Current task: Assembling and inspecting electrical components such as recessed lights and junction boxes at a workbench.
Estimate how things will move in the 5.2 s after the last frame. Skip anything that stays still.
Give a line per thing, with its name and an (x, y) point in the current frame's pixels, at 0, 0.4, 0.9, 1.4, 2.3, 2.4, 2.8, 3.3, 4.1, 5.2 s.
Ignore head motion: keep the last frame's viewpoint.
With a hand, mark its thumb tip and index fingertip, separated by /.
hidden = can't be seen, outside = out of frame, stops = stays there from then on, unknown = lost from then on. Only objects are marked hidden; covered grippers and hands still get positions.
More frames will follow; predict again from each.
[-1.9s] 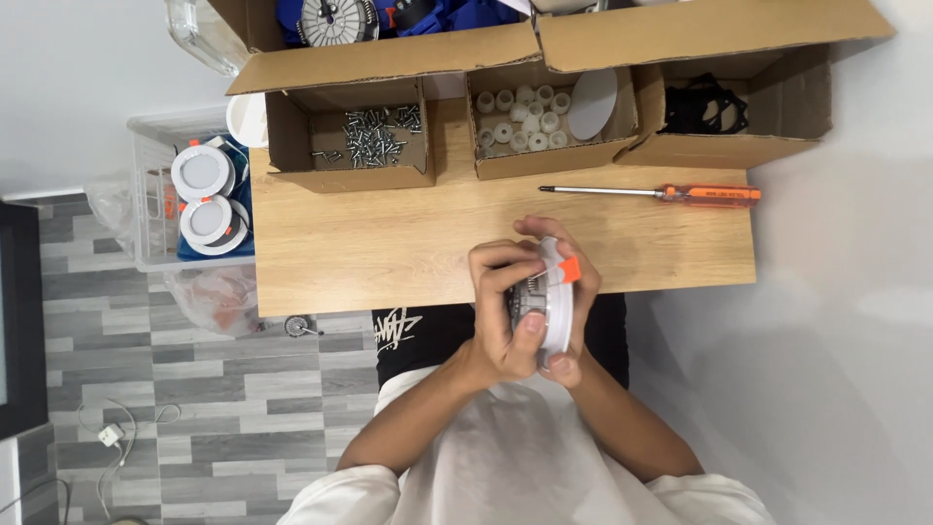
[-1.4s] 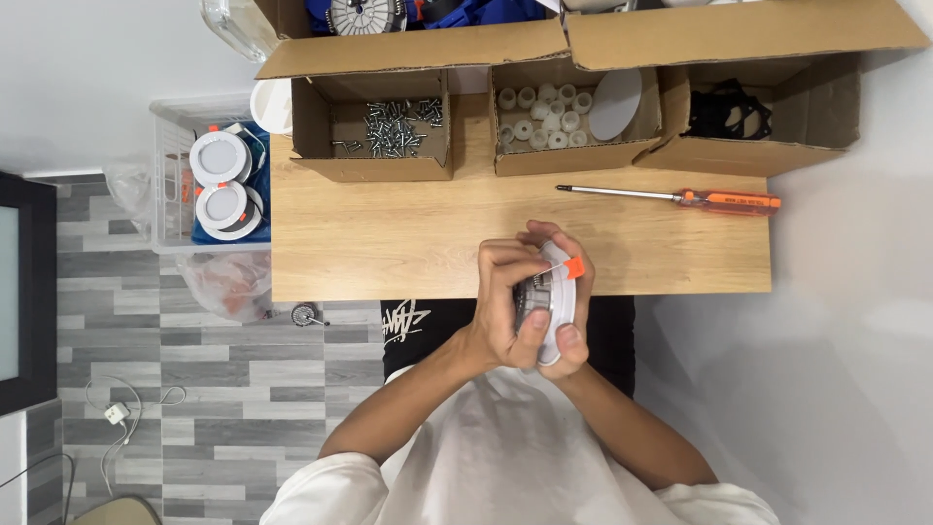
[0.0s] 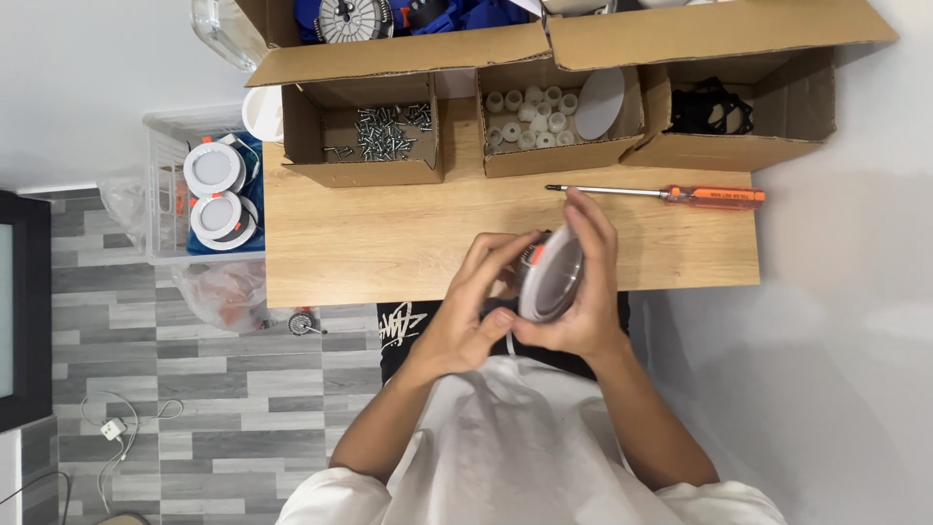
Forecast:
assembled white recessed light with orange clips: (548, 274) (524, 262) (508, 264) (491, 297) (80, 219) (57, 194) (172, 203) (186, 215) (188, 224) (188, 224)
left hand: (513, 318)/(534, 232) (475, 262)/(493, 232) (479, 291)/(478, 242) (447, 304)/(463, 284) (90, 237)/(105, 210) (81, 223)/(96, 206) (194, 210)/(192, 210) (214, 217)/(204, 216) (128, 180)/(130, 178) (339, 41)/outside
right hand: (499, 319)/(574, 203) (559, 265)/(566, 211) (543, 266)/(536, 231) (530, 300)/(529, 276) (495, 271)/(494, 250) (492, 265)/(493, 249) (493, 260)/(492, 250) (501, 254)/(499, 246) (482, 270)/(481, 253) (497, 277)/(494, 261)

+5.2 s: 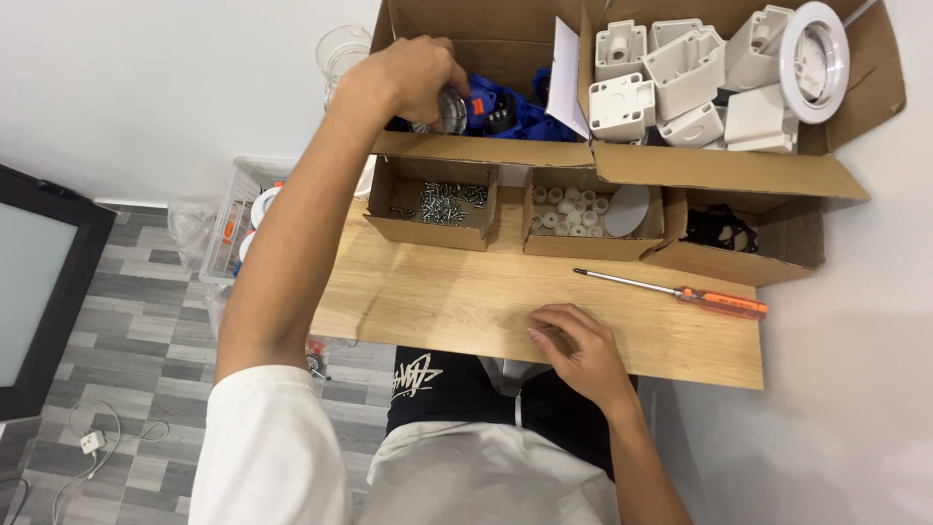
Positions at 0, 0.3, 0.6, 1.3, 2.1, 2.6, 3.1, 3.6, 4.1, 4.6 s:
round metal LED housing with orange clips: (446, 111) (428, 110) (435, 49) (454, 284) (446, 291) (440, 286) stops
white trim ring: (813, 61) (813, 61) (813, 61) (813, 61) (814, 58) (877, 110) (548, 319) (549, 320) (549, 313) (544, 313)
left hand: (435, 127)/(469, 95) (424, 111)/(441, 92) (426, 37)/(443, 31) (465, 321)/(467, 310) (460, 317)/(461, 314) (448, 315)/(451, 301) (563, 385)/(543, 312) (557, 367)/(532, 279) (554, 368)/(532, 281) (672, 260)/(646, 229)
right hand: (532, 334)/(531, 320) (534, 332)/(533, 318) (535, 331)/(532, 316) (530, 339)/(529, 321) (791, 67)/(802, 60) outside (586, 310)/(579, 303) (596, 310)/(589, 307) (608, 314)/(600, 316) (616, 309)/(604, 315)

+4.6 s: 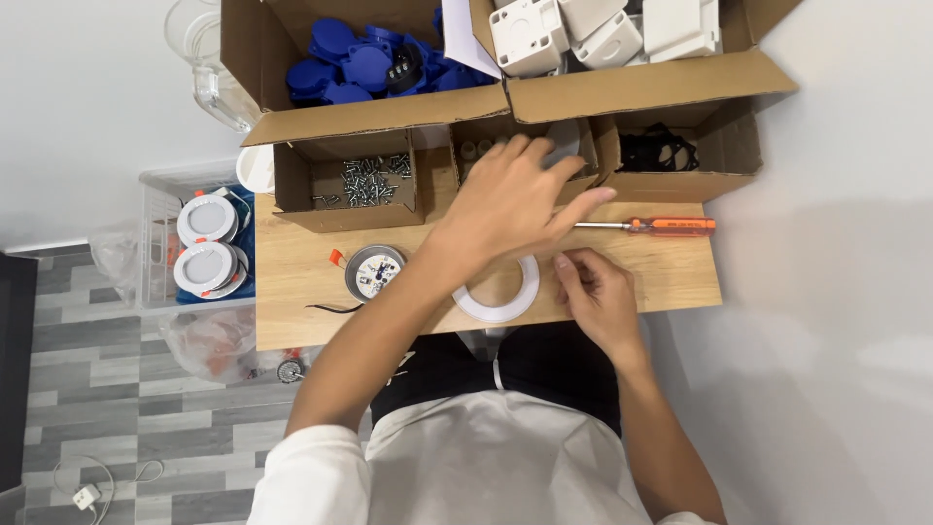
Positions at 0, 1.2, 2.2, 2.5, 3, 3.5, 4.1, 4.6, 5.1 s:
frosted white diffuser disc: (563, 140) (514, 270) (494, 268) (488, 271) (486, 271) (485, 269) (483, 267) (482, 265) (471, 262)
left hand: (602, 197)/(575, 167) (499, 287)/(493, 263) (478, 312)/(457, 289) (481, 313)/(458, 289) (481, 316)/(458, 291) (479, 316)/(460, 291) (478, 314)/(460, 291) (477, 315)/(461, 290) (394, 311)/(389, 288)
right hand: (563, 257)/(553, 264) (526, 328)/(554, 271) (501, 302)/(492, 257) (499, 306)/(487, 260) (498, 307)/(488, 258) (501, 309)/(501, 283) (500, 311)/(505, 299) (504, 307)/(509, 296) (506, 312)/(506, 290)

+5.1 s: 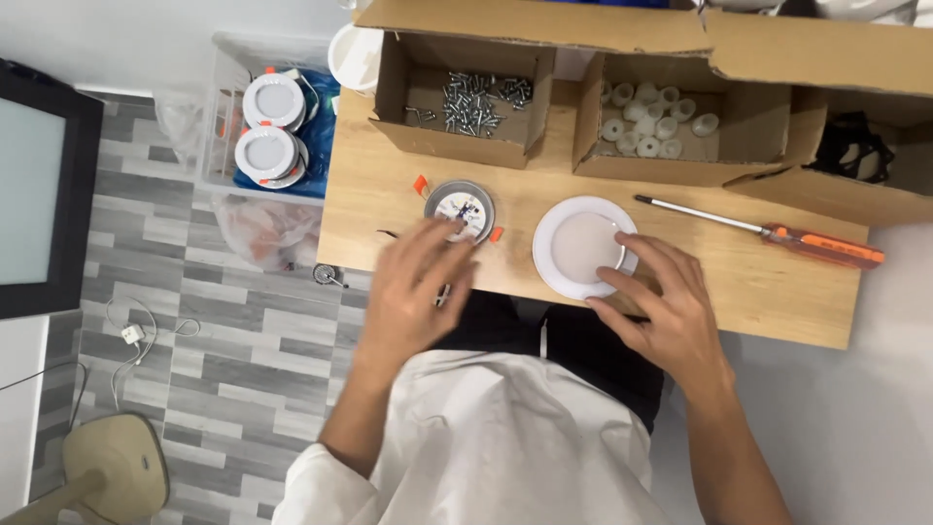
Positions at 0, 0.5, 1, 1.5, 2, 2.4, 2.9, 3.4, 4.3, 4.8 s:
round metal LED housing with orange clips: (459, 213) (461, 217) (482, 239) (591, 264) (597, 245) (593, 250) stops
left hand: (473, 264)/(478, 241) (422, 223)/(448, 217) (447, 253)/(455, 247) (560, 284)/(562, 238) (571, 249)/(555, 230) (578, 252)/(593, 214) (573, 253)/(578, 214) (569, 255)/(576, 217) (568, 255)/(575, 220) (593, 291)/(610, 235)
right hand: (593, 296)/(601, 273) (507, 268)/(487, 244) (506, 263)/(503, 249) (626, 284)/(645, 252) (631, 261)/(649, 240) (622, 260)/(631, 231) (619, 258)/(627, 226) (617, 257)/(624, 226) stops

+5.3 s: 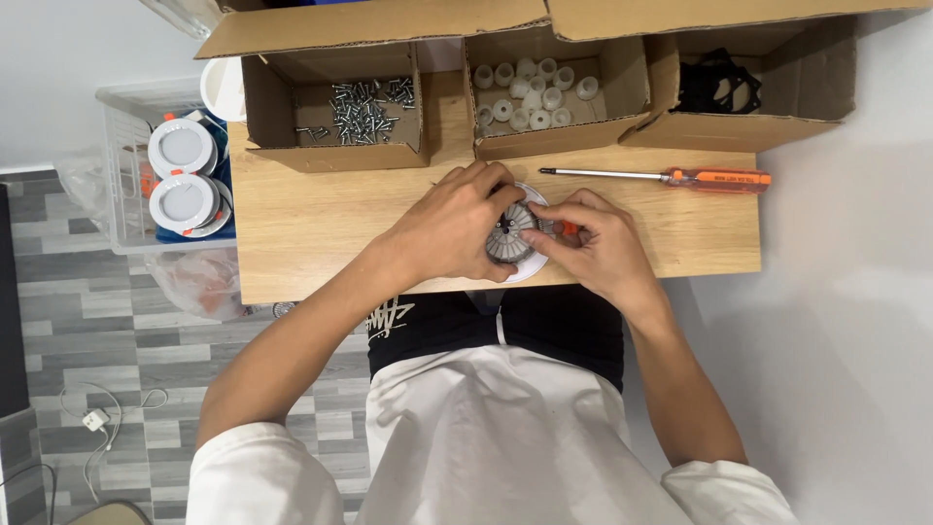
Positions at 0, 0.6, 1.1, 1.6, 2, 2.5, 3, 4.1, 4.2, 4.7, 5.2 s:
round metal LED housing with orange clips: (510, 232) (501, 239) (533, 276) (534, 273) (535, 268) (535, 273) (537, 290) (558, 294) (543, 283) (521, 263) (485, 313)
white trim ring: (512, 232) (523, 236) (573, 274) (570, 272) (569, 264) (565, 270) (570, 291) (583, 302) (574, 286) (524, 263) (484, 342)
frosted white diffuser disc: hidden hidden hidden hidden hidden hidden hidden hidden (573, 287) (521, 261) (462, 284)
left hand: (509, 275)/(514, 203) (503, 283)/(517, 201) (540, 329)/(548, 236) (541, 323)/(550, 242) (542, 297)/(536, 225) (547, 296)/(539, 235) (546, 303)/(551, 254) (533, 342)/(543, 259) (519, 353)/(531, 247) (461, 263)/(467, 227) (433, 350)/(447, 322)
right hand: (527, 234)/(531, 204) (550, 277)/(581, 189) (530, 360)/(570, 216) (529, 354)/(564, 208) (554, 338)/(553, 193) (555, 306)/(543, 191) (549, 333)/(556, 210) (519, 358)/(587, 227) (492, 331)/(570, 219) (561, 278)/(590, 212) (520, 306)/(519, 276)

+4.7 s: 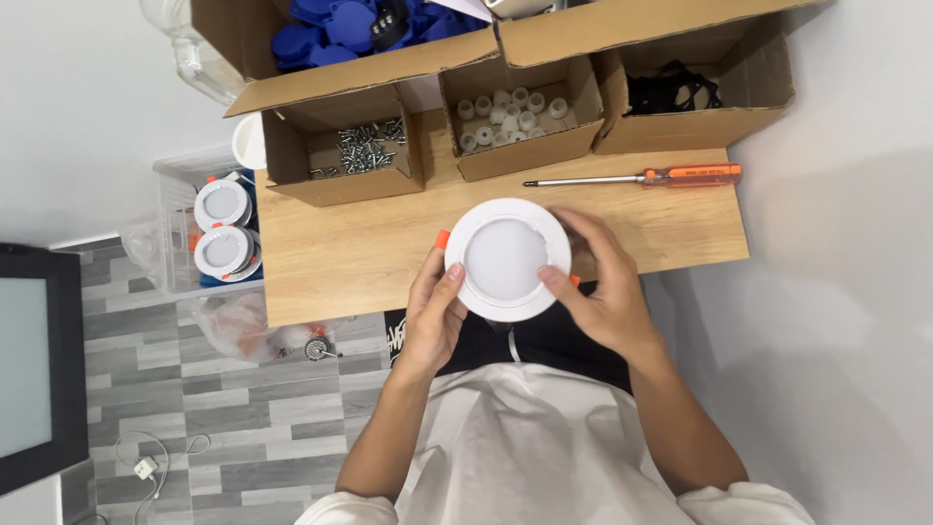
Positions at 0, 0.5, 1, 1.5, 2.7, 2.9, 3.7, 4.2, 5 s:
round metal LED housing with orange clips: (506, 261) (467, 299) (401, 310) (82, 238) (207, 191) stops
white trim ring: (507, 260) (468, 321) (403, 307) (84, 235) (205, 189) stops
frosted white diffuser disc: (506, 260) (455, 283) (402, 308) (84, 235) (205, 189) stops
blue socket with black terminal block: (389, 26) (389, 26) (389, 26) (389, 26) (389, 26) (389, 26) (389, 26) (397, 8) (446, 249)
left hand: (457, 271)/(462, 240) (423, 337)/(433, 311) (360, 292)/(369, 266) (76, 263)/(90, 254) (198, 209)/(183, 216) (191, 209)/(173, 216) (370, 24)/outside (413, 29)/(396, 9) (475, 268)/(450, 226)
right hand: (540, 269)/(560, 207) (506, 299)/(500, 269) (481, 300)/(464, 271) (466, 270)/(454, 255) (476, 255)/(470, 246) (479, 267)/(472, 253) (471, 274)/(463, 264) (472, 278)/(463, 265) (573, 201)/(566, 176)

